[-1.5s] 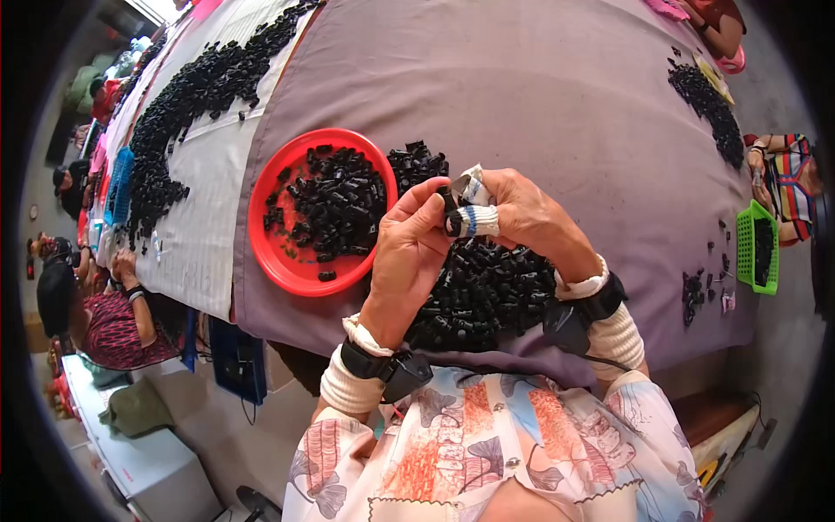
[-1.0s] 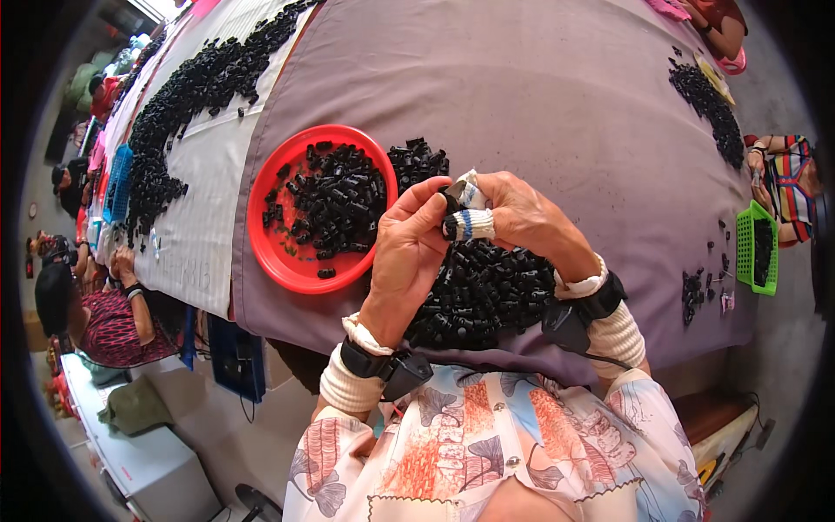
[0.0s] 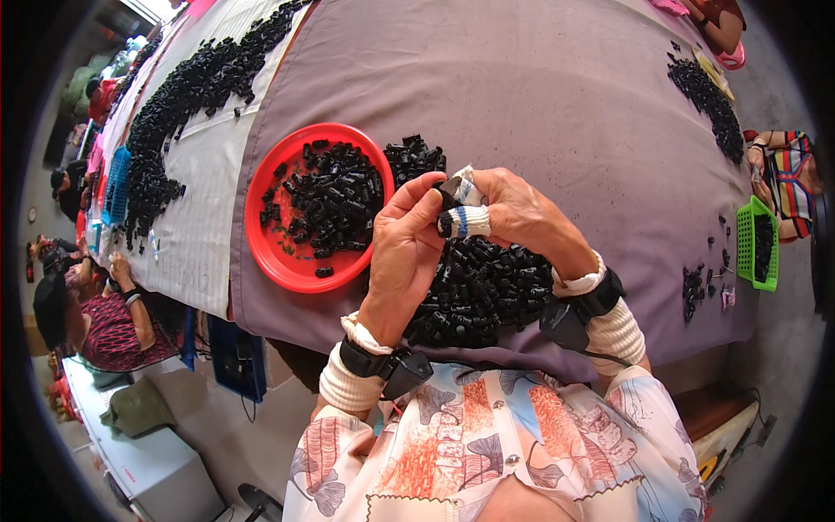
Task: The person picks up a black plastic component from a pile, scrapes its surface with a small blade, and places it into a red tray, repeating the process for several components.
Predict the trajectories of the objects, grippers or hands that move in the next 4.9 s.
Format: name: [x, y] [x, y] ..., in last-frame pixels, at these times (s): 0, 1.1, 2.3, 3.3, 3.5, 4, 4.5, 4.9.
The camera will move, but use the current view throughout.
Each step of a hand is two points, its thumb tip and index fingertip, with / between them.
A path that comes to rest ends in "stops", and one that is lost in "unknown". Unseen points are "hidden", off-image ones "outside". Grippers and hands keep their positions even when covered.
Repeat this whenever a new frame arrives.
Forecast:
right hand: [445, 220]/[466, 216] [450, 220]/[469, 220] [449, 213]/[457, 201] [454, 216]/[458, 198] [462, 212]/[464, 199] [449, 222]/[466, 210] [450, 227]/[471, 214] [452, 228]/[470, 217]

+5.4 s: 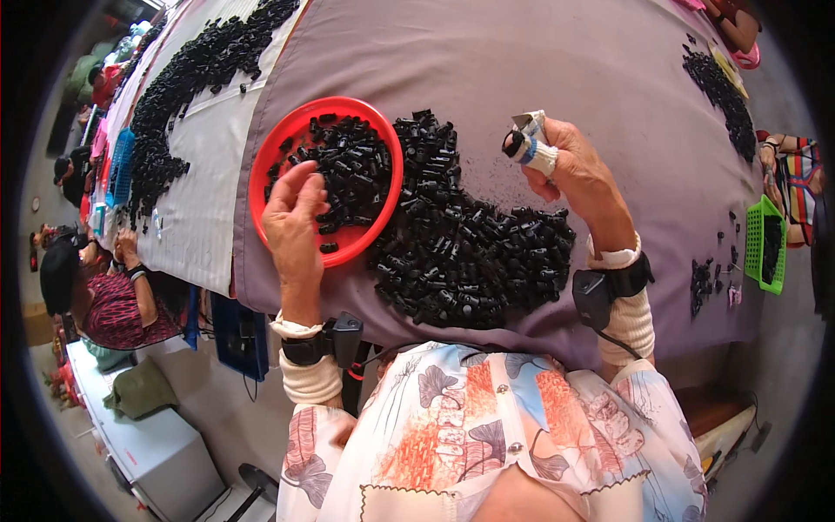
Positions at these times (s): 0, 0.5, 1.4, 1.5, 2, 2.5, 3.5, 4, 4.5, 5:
small blade with cloth-wrapped handle: [528, 124] [530, 142] [468, 161] [468, 159] [478, 153] [482, 149] [477, 164] [478, 163] [481, 159] [486, 163]
black plastic component: hidden hidden [438, 176] [438, 176] [454, 171] [455, 168] [460, 173] [465, 176] [462, 171] [469, 173]
left hand: [322, 178]/[319, 165] [453, 218]/[457, 205] [416, 170]/[439, 153] [418, 169]/[438, 153] [428, 165]/[441, 145] [431, 161]/[444, 146] [443, 165]/[457, 149] [450, 161]/[463, 146] [444, 161]/[462, 144] [454, 162]/[469, 147]
right hand: [511, 143]/[521, 156] [514, 162]/[528, 172] [454, 200]/[469, 191] [453, 199]/[469, 190] [457, 190]/[466, 175] [461, 176]/[466, 170] [464, 197]/[481, 190] [470, 200]/[484, 192] [465, 194]/[485, 191] [474, 195]/[488, 196]

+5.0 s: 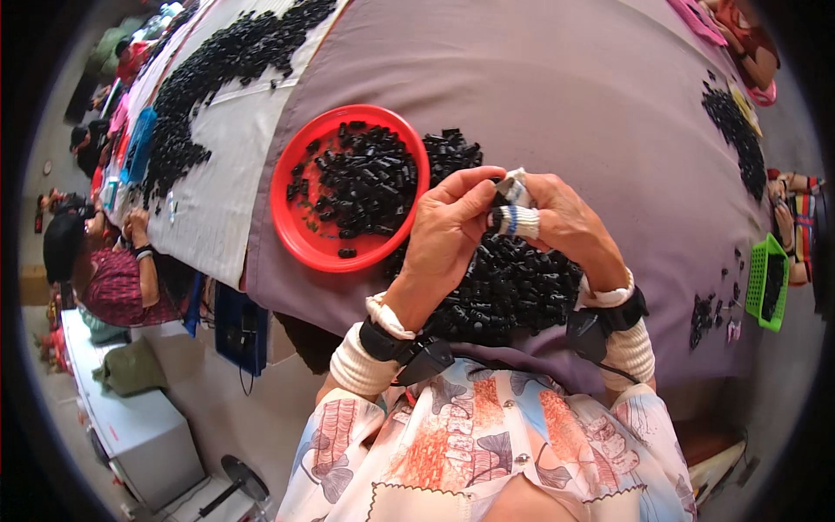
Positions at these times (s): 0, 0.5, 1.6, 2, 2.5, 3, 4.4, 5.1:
small blade with cloth-wrapped handle: [513, 187] [510, 171] [507, 180] [503, 186] [502, 184] [501, 188] [583, 210] [536, 189]
left hand: [485, 182]/[499, 170] [466, 179]/[481, 166] [469, 184]/[486, 169] [474, 186]/[488, 170] [473, 185]/[487, 171] [470, 184]/[483, 170] [499, 223]/[503, 214] [472, 191]/[492, 176]
right hand: [499, 215]/[511, 218] [484, 210]/[497, 197] [489, 214]/[503, 204] [488, 224]/[503, 209] [490, 220]/[504, 212] [502, 221]/[506, 220] [572, 233]/[571, 239] [521, 217]/[529, 217]

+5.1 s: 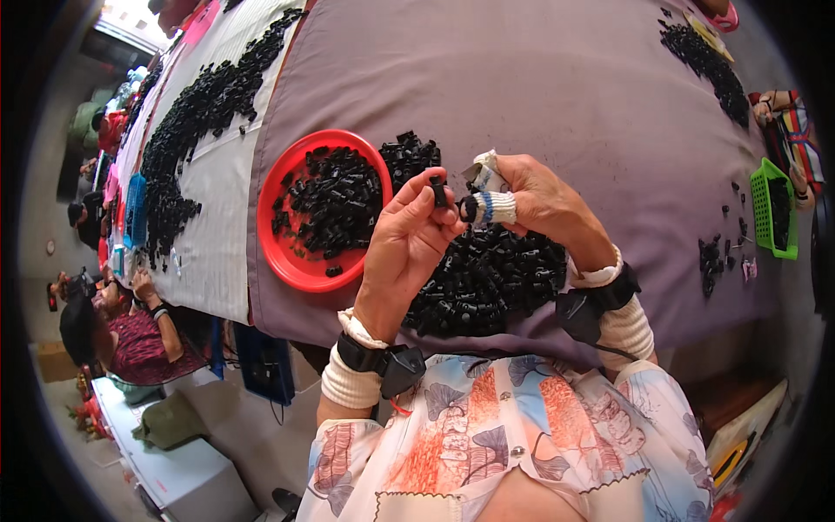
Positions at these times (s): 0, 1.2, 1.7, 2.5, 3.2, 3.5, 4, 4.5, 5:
small blade with cloth-wrapped handle: [481, 171] [483, 131] [476, 143] [470, 151] [468, 153] [474, 149] [483, 147] [482, 153] [476, 161]
black plastic component: [438, 192] [447, 157] [454, 159] [453, 165] [451, 167] [454, 168] [459, 171] stops
left hand: [418, 189]/[438, 170] [428, 153]/[440, 136] [431, 152]/[446, 138] [434, 156]/[450, 144] [427, 158]/[447, 146] [431, 162]/[448, 148] [440, 167]/[458, 152] stops
right hand: [472, 202]/[483, 200] [464, 160]/[475, 164] [462, 171]/[475, 172] [460, 184]/[471, 182] [458, 187]/[471, 183] [458, 189]/[469, 178] [469, 183]/[480, 172] [469, 193]/[476, 178] [464, 202]/[480, 187]

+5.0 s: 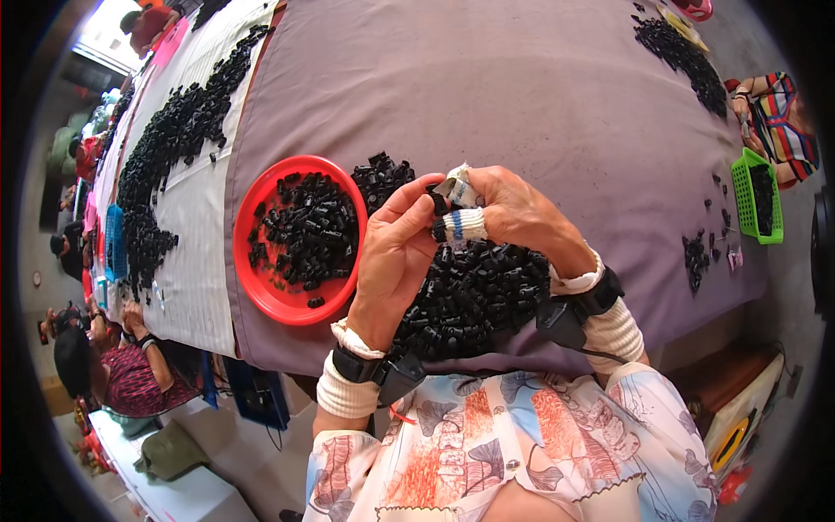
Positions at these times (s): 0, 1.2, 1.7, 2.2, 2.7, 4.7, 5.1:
small blade with cloth-wrapped handle: [454, 185] [453, 186] [452, 193] [476, 149] [483, 162] [444, 185] [441, 189]
left hand: [417, 195]/[435, 173] [416, 198]/[436, 179] [424, 194]/[438, 177] [284, 244]/[275, 229] [430, 235]/[438, 224] [390, 212]/[398, 182] [393, 215]/[401, 183]
right hand: [444, 230]/[459, 211] [437, 228]/[457, 216] [445, 228]/[460, 217] [470, 167]/[479, 179] [473, 182]/[495, 194] [431, 216]/[436, 214] [427, 228]/[437, 219]

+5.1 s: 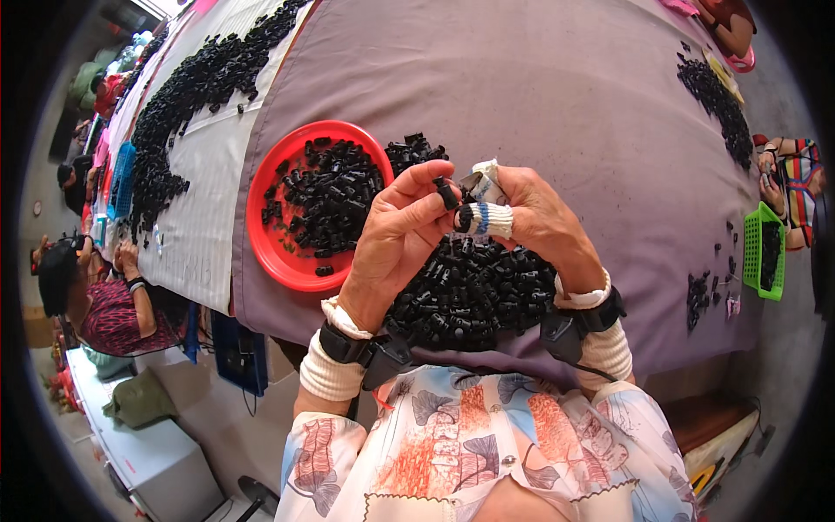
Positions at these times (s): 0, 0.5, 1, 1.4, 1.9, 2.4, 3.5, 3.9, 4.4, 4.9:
black plastic component: [446, 193] [449, 191] [452, 191] [457, 189] [452, 193] [460, 199] [459, 194] [460, 198] [456, 191] [464, 199]
left hand: [432, 195]/[444, 165] [436, 190]/[449, 167] [439, 188]/[454, 169] [440, 183]/[454, 169] [433, 186]/[453, 167] [443, 187]/[461, 172] [434, 182]/[457, 166] [441, 186]/[461, 172] [436, 182]/[454, 168] [447, 193]/[451, 179]

